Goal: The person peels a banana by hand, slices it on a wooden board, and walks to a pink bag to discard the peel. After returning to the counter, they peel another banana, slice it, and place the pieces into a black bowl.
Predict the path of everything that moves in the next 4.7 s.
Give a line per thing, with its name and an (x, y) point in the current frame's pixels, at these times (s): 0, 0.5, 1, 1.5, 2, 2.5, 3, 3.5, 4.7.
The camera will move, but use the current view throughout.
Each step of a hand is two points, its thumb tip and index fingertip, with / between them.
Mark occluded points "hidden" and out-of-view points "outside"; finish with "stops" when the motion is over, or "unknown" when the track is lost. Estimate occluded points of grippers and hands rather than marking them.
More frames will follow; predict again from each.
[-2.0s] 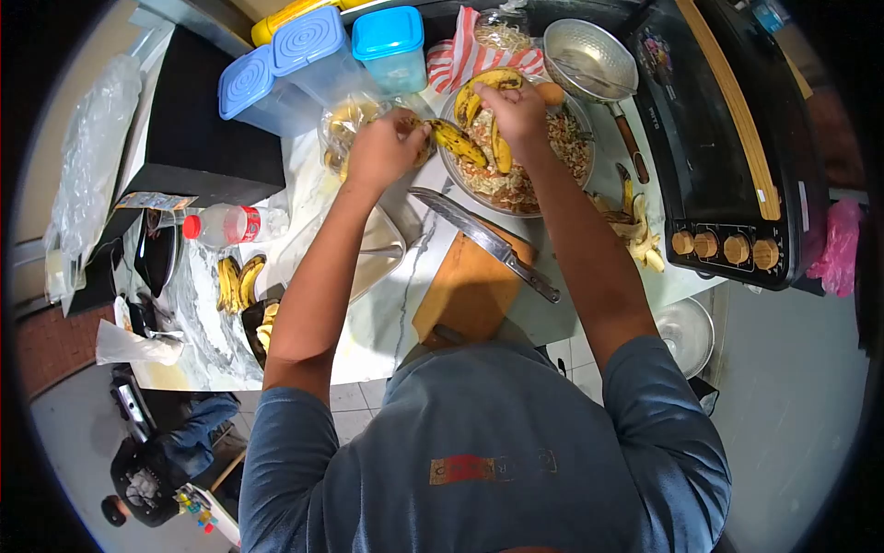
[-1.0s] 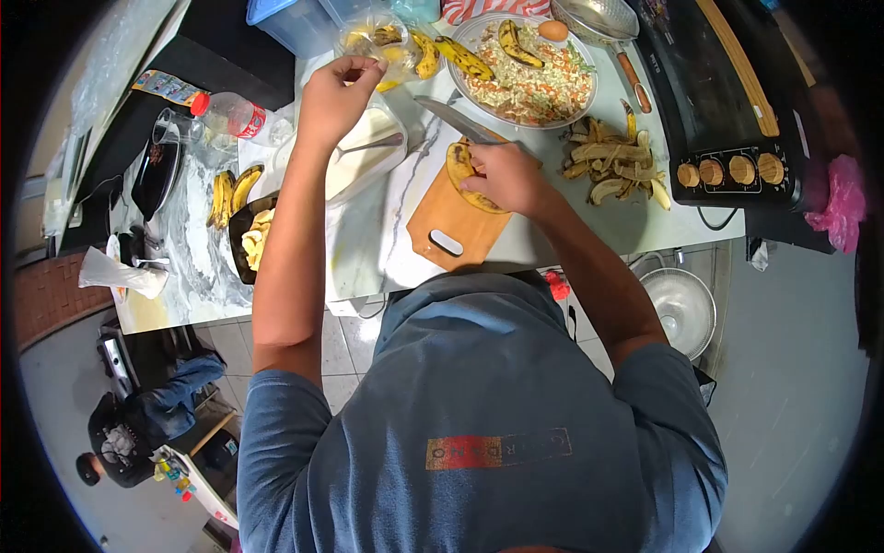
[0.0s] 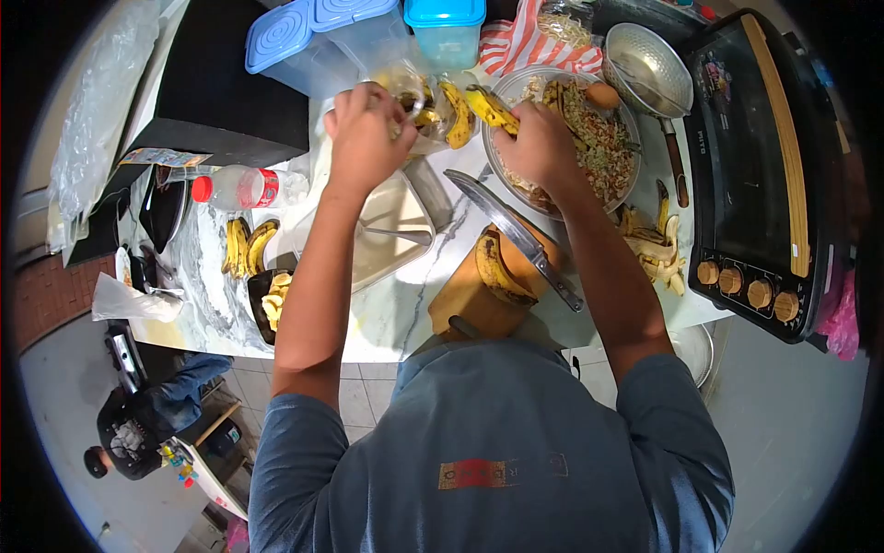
spotted yellow banana: (492, 109) (370, 101) (369, 111) (369, 111) hidden hidden hidden hidden hidden
small dark-spotted banana: (564, 111) (564, 111) (558, 107) (552, 103) (358, 114) (352, 121) (352, 121) hidden hidden
small yellow banana: (457, 115) (457, 115) (457, 115) (457, 115) (457, 115) (436, 133) (433, 92) hidden hidden
clear plastic bag of bananas: (406, 105) (383, 122) (388, 115) (392, 117) (385, 124) (382, 118) (379, 118) (375, 114) (386, 105)
left hand: (405, 125)/(398, 118) (320, 118)/(324, 120) (302, 120)/(302, 124) (311, 121)/(312, 122) (315, 136)/(313, 133) (315, 134)/(313, 128) (310, 139)/(308, 136) (280, 125)/(281, 121) (282, 171)/(296, 160)
right hand: (499, 128)/(515, 117) (374, 109)/(378, 76) (513, 97)/(529, 84) (548, 119)/(569, 104) (365, 130)/(374, 97) (447, 138)/(421, 104) (437, 117)/(435, 84) (382, 56)/(379, 41) (536, 198)/(543, 188)

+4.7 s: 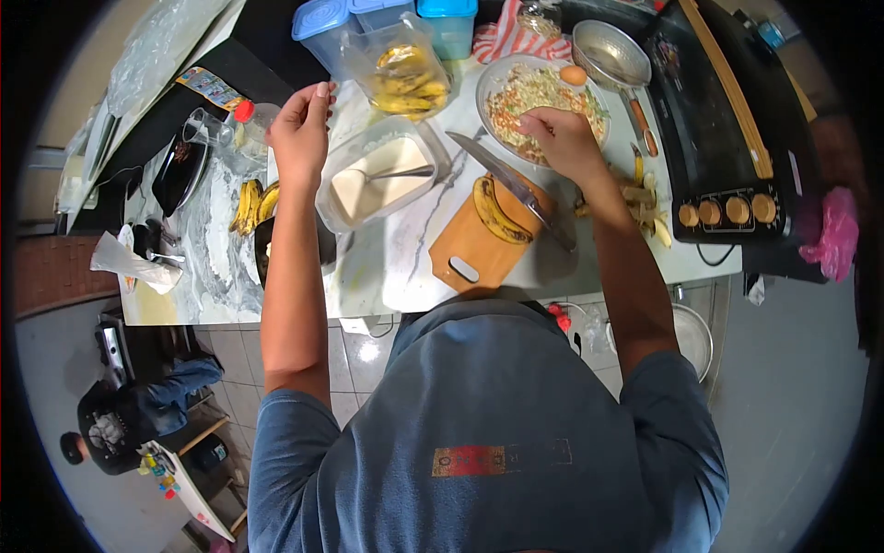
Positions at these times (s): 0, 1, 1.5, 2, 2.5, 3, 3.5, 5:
large brown-streaked banana: (495, 214) (496, 216) (495, 216) (497, 211) (489, 210) (489, 200) (483, 197) (478, 188)
large kitchen knife: (514, 187) (510, 185) (537, 189) (561, 166) (549, 169) (498, 145) (463, 138) (432, 186)
left hand: (323, 88)/(333, 87) (490, 200)/(461, 200) (499, 199)/(470, 203) (505, 201)/(487, 188) (494, 208)/(485, 173) (489, 207)/(472, 166) (482, 201)/(460, 156) (480, 208)/(462, 168)
right hand: (520, 123)/(526, 121) (539, 228)/(554, 208) (578, 234)/(584, 222) (578, 234)/(574, 215) (571, 219)/(558, 222) (571, 207)/(539, 189) (543, 194)/(507, 184) (524, 233)/(502, 190)

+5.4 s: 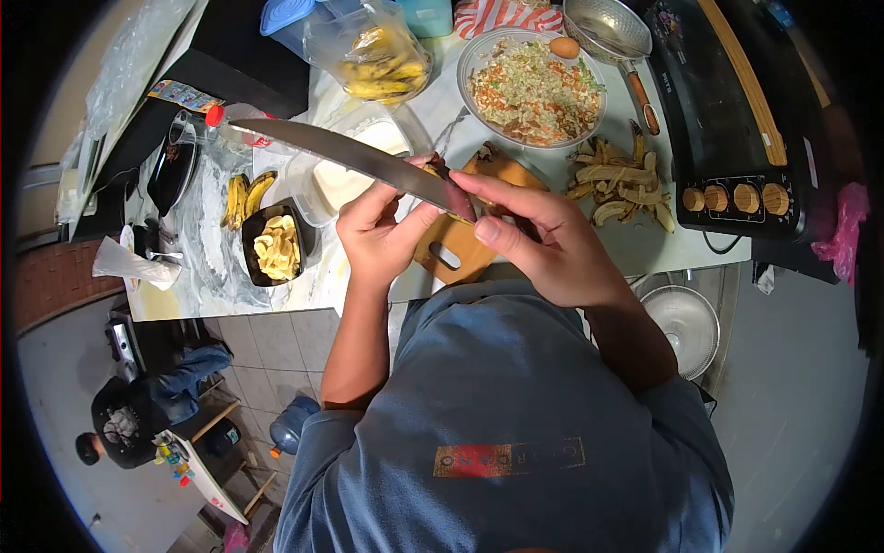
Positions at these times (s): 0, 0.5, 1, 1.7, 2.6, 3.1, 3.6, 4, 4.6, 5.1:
large brown-streaked banana: (439, 180) (445, 195) (444, 197) (451, 204) (439, 189) (427, 189) (382, 180) (413, 179) (437, 180) (436, 202)
large kitchen knife: (394, 173) (397, 156) (393, 161) (387, 167) (414, 142) (467, 119) (500, 116) (518, 117) (430, 127) (409, 176)
left hand: (441, 203)/(421, 164) (448, 207)/(429, 165) (446, 210)/(429, 168) (449, 210)/(430, 170) (458, 203)/(434, 154) (444, 206)/(413, 160) (383, 209)/(345, 156) (423, 204)/(384, 151) (441, 195)/(425, 150) (453, 209)/(454, 184)
right hand: (479, 233)/(457, 181) (493, 223)/(466, 170) (493, 232)/(464, 181) (486, 232)/(462, 181) (481, 208)/(448, 190) (512, 180)/(485, 158) (538, 171)/(513, 157) (555, 174)/(538, 151) (507, 201)/(479, 163) (491, 223)/(474, 176)

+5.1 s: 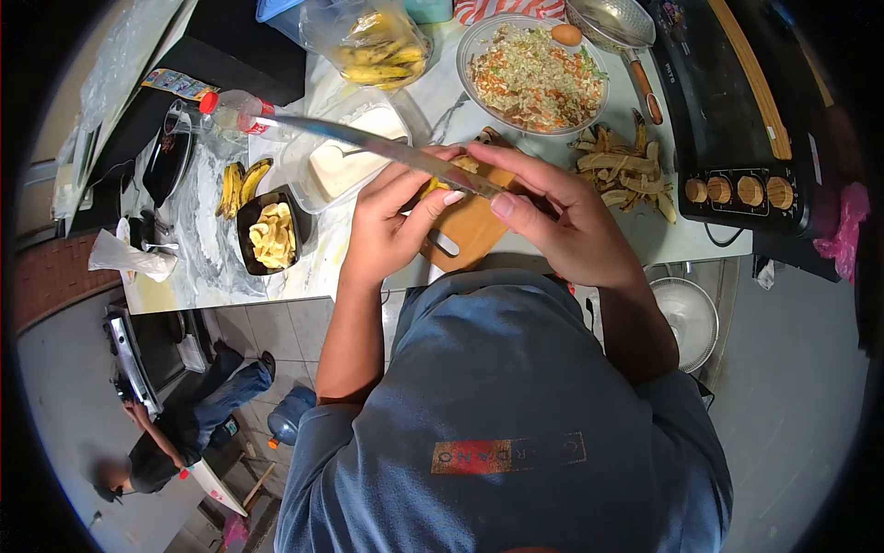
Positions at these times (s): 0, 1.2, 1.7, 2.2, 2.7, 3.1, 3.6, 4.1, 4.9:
large brown-streaked banana: (435, 185) (442, 171) (396, 146) (381, 147) (381, 145) (440, 153) (419, 163) (448, 163) (453, 167)
large kitchen knife: (407, 158) (477, 100) (549, 101) (543, 109) (550, 121) (577, 117) (570, 111) (455, 101) (422, 146)
left hand: (453, 193)/(453, 167) (445, 189)/(442, 152) (376, 167)/(356, 123) (341, 172)/(325, 128) (331, 170)/(320, 122) (417, 159)/(421, 117) (387, 136)/(416, 116) (465, 189)/(446, 134) (473, 198)/(451, 150)
right hand: (492, 206)/(475, 158) (529, 168)/(501, 134) (575, 143)/(549, 123) (571, 152)/(554, 137) (578, 163)/(563, 149) (594, 159)/(583, 142) (589, 154)/(583, 138) (542, 179)/(524, 140) (501, 205)/(477, 158)

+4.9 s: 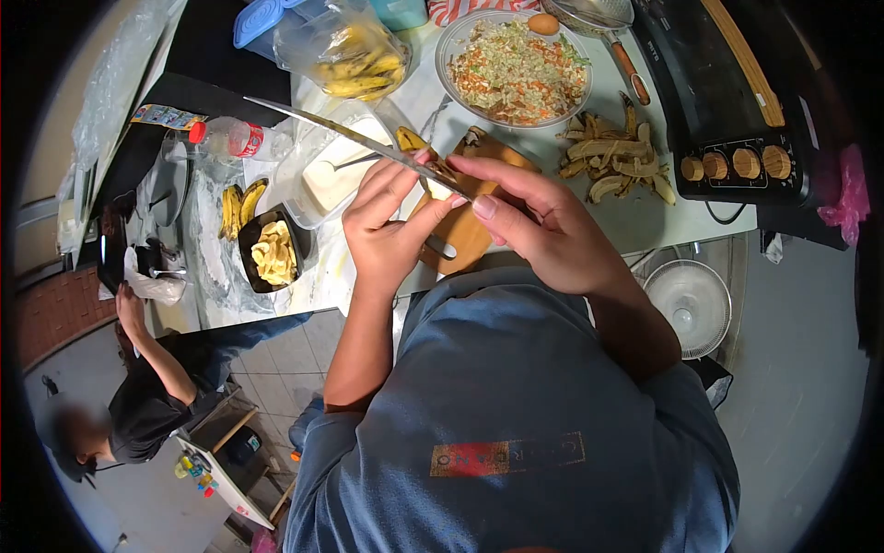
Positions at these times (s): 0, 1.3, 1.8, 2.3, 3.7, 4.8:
large brown-streaked banana: (431, 173) (438, 175) (386, 175) (364, 173) (410, 165) (422, 159)
large kitchen knife: (394, 156) (412, 125) (495, 94) (559, 81) (474, 129) (471, 128)
left hand: (455, 201)/(426, 156) (450, 193)/(423, 154) (403, 197)/(359, 149) (328, 202)/(314, 148) (363, 159)/(373, 128) (397, 160)/(386, 136)
right hand: (477, 207)/(451, 162) (480, 181)/(451, 170) (532, 137)/(505, 118) (583, 107)/(558, 109) (505, 148)/(487, 179) (498, 146)/(483, 170)

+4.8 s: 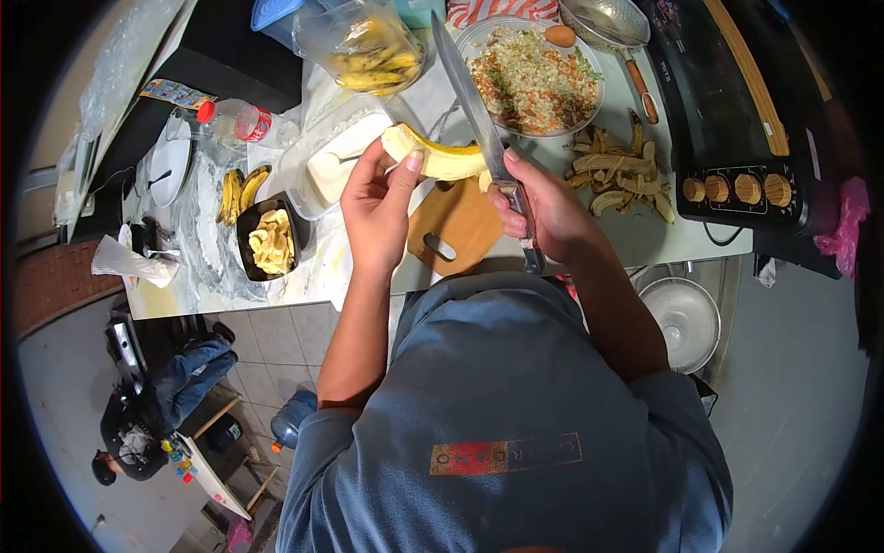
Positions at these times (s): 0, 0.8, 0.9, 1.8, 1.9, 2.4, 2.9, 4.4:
large brown-streaked banana: (434, 159) (431, 161) (431, 161) (429, 170) (429, 170) (435, 166) (434, 159) (461, 176)
large kitchen knife: (485, 133) (394, 160) (394, 162) (398, 153) (398, 149) (417, 125) (424, 114) (577, 119)
left hand: (409, 157)/(400, 133) (427, 178)/(412, 147) (429, 179)/(415, 147) (435, 185)/(415, 152) (436, 185)/(415, 152) (430, 184)/(416, 152) (427, 180)/(416, 158) (435, 199)/(423, 173)
right hand: (510, 153)/(493, 175) (479, 204)/(457, 153) (479, 204)/(457, 153) (480, 199)/(455, 165) (479, 196)/(454, 162) (487, 182)/(456, 162) (483, 167)/(453, 155) (594, 130)/(581, 148)

